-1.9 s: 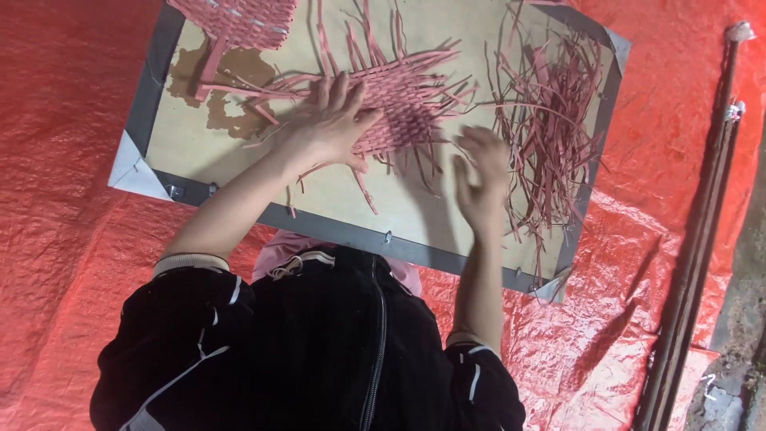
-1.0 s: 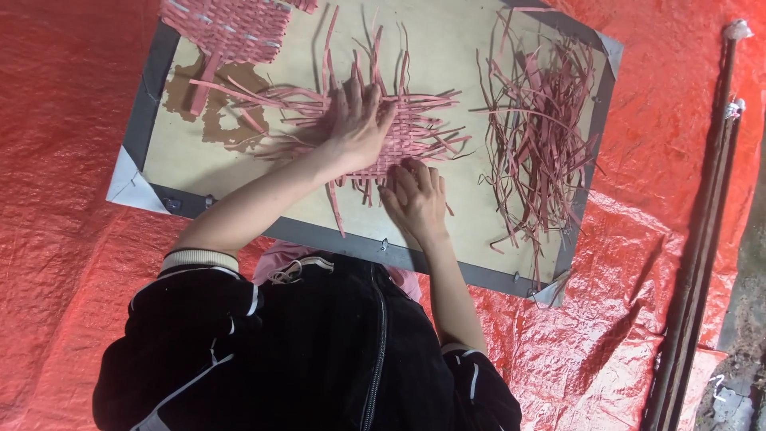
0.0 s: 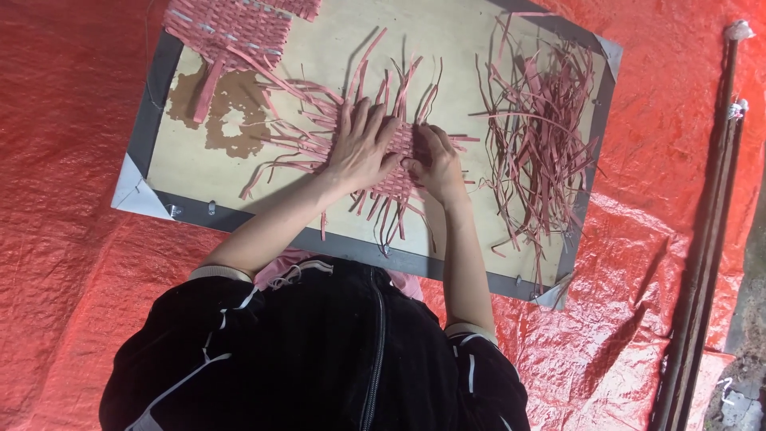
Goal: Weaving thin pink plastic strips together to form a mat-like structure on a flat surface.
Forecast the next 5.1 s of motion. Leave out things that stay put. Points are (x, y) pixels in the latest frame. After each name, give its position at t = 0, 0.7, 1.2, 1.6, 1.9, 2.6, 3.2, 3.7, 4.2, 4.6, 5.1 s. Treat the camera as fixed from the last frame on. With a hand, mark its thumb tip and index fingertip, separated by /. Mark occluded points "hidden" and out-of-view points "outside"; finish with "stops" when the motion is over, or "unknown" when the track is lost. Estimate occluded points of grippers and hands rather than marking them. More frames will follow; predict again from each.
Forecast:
left hand: (400, 156)/(396, 119) (398, 156)/(392, 121) (401, 155)/(392, 122) (398, 154)/(394, 123) (397, 153)/(394, 123) (402, 145)/(401, 121) (402, 144)/(405, 125) (413, 175)/(406, 128) (413, 177)/(407, 128) (412, 170)/(405, 127) (412, 165)/(405, 127)
right hand: (401, 162)/(420, 126) (398, 165)/(417, 129) (397, 165)/(419, 129) (443, 145)/(448, 123) (432, 148)/(428, 129) (421, 173)/(427, 130) (418, 175)/(425, 130) (417, 175)/(427, 130) (424, 176)/(431, 141) (416, 183)/(425, 159) (416, 179)/(424, 149)

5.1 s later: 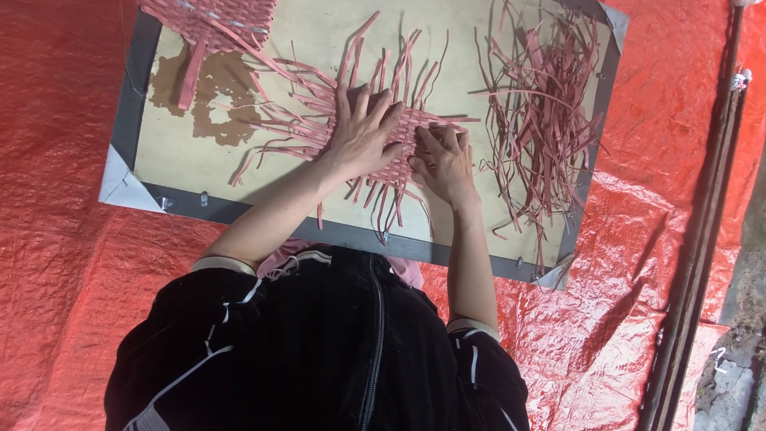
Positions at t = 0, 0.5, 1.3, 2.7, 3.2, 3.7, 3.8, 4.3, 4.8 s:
left hand: (408, 146)/(400, 106) (407, 145)/(400, 106) (390, 120)/(399, 91) (386, 132)/(382, 119) (390, 136)/(393, 111) stops
right hand: (413, 161)/(421, 129) (410, 158)/(419, 130) (412, 154)/(421, 127) (416, 157)/(422, 139) (415, 155)/(417, 138) (413, 157)/(419, 137) (413, 157)/(418, 138) (414, 159)/(421, 138) (406, 185)/(409, 182)

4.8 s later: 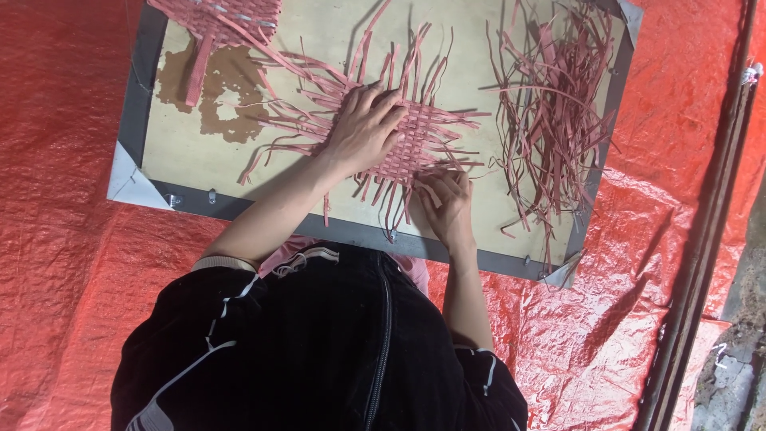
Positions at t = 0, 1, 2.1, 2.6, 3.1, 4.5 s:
left hand: (400, 132)/(404, 109) (402, 135)/(405, 106) (404, 136)/(405, 105) (411, 158)/(405, 106) stops
right hand: (416, 184)/(419, 181) (435, 182)/(435, 177) (419, 181)/(422, 173) (427, 177)/(429, 177) (419, 175)/(418, 168) (411, 181)/(415, 174)

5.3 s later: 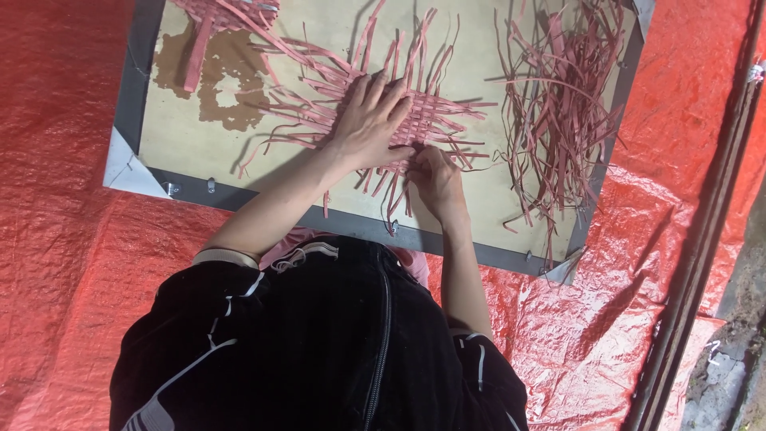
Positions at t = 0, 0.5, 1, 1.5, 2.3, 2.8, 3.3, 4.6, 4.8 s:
left hand: (417, 156)/(410, 95) (419, 149)/(409, 93) (420, 152)/(410, 94) (419, 157)/(409, 93) (394, 129)/(398, 97) (391, 130)/(398, 99) (414, 139)/(398, 98) (422, 148)/(408, 90) (423, 148)/(407, 92)

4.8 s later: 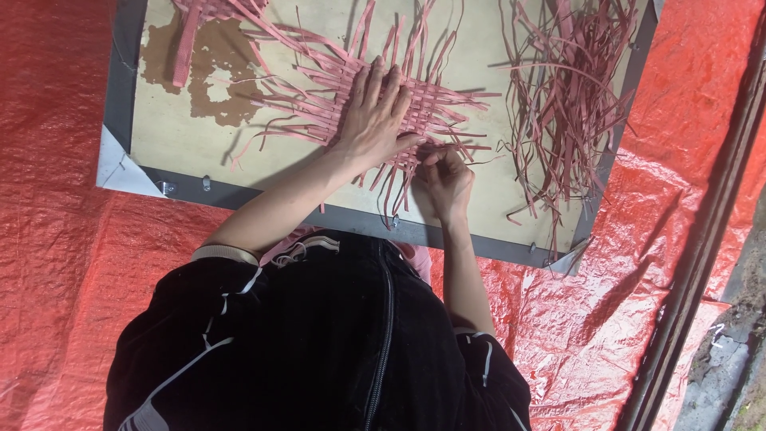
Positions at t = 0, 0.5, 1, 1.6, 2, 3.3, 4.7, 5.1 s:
left hand: (425, 141)/(408, 82) (425, 139)/(407, 80) (429, 151)/(405, 80) (423, 147)/(406, 82) (414, 137)/(407, 83) (429, 145)/(408, 81) (417, 138)/(407, 86) (411, 116)/(408, 89)
right hand: (431, 162)/(428, 164) (431, 163)/(432, 160) (429, 165)/(430, 157) (415, 158)/(411, 170) (417, 152)/(413, 158) (432, 163)/(424, 167) (411, 156)/(415, 167) (409, 154)/(420, 162)

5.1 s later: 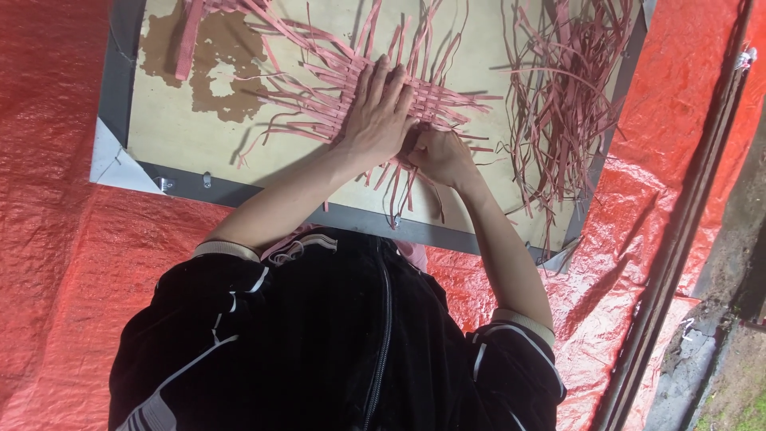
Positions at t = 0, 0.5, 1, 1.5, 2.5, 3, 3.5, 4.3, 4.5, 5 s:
left hand: (413, 114)/(409, 86) (401, 177)/(415, 167) (380, 208)/(392, 187) (391, 170)/(398, 167) (400, 165)/(405, 173) (403, 165)/(409, 169) (403, 172)/(409, 172) (389, 170)/(398, 177) (379, 176)/(386, 173) (398, 161)/(390, 156)
right hand: (410, 152)/(420, 159) (416, 159)/(418, 167) (423, 155)/(419, 161) (416, 159)/(416, 163) (414, 165)/(417, 165) (411, 162)/(414, 164) (417, 170)/(418, 169) (419, 163)/(426, 159) (426, 162)/(433, 159) (421, 171)/(422, 168)

